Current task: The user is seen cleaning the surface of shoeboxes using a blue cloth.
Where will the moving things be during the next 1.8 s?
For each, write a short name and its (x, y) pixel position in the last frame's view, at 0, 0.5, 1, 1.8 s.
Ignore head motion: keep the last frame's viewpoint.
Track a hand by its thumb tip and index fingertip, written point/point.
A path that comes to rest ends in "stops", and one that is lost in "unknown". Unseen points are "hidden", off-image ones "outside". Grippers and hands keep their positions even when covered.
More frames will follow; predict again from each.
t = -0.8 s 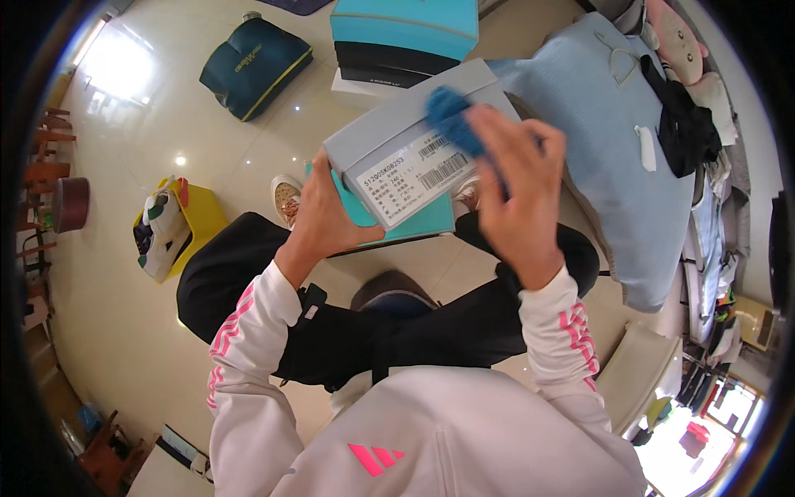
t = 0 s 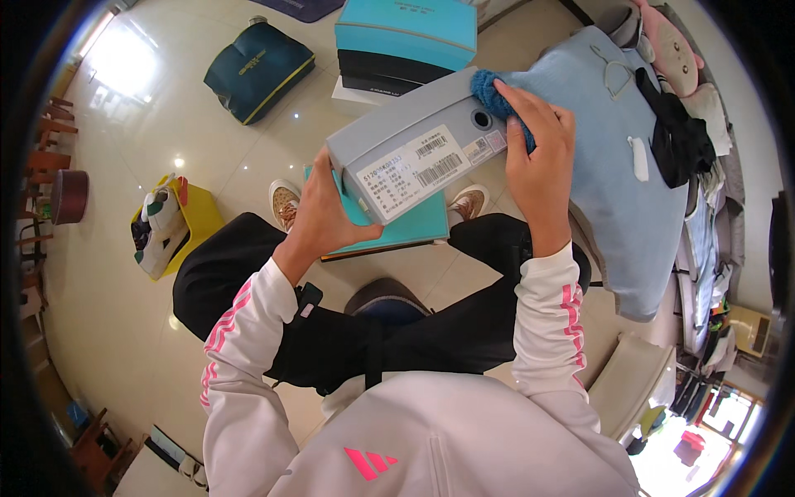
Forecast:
blue cloth: (496, 102) (362, 187) (398, 142) (386, 192)
left hand: (376, 222)/(336, 143) (376, 229)/(367, 162) (380, 220)/(341, 141) (379, 224)/(340, 144)
right hand: (509, 127)/(491, 89) (390, 224)/(347, 196) (439, 189)/(404, 149) (416, 227)/(377, 199)

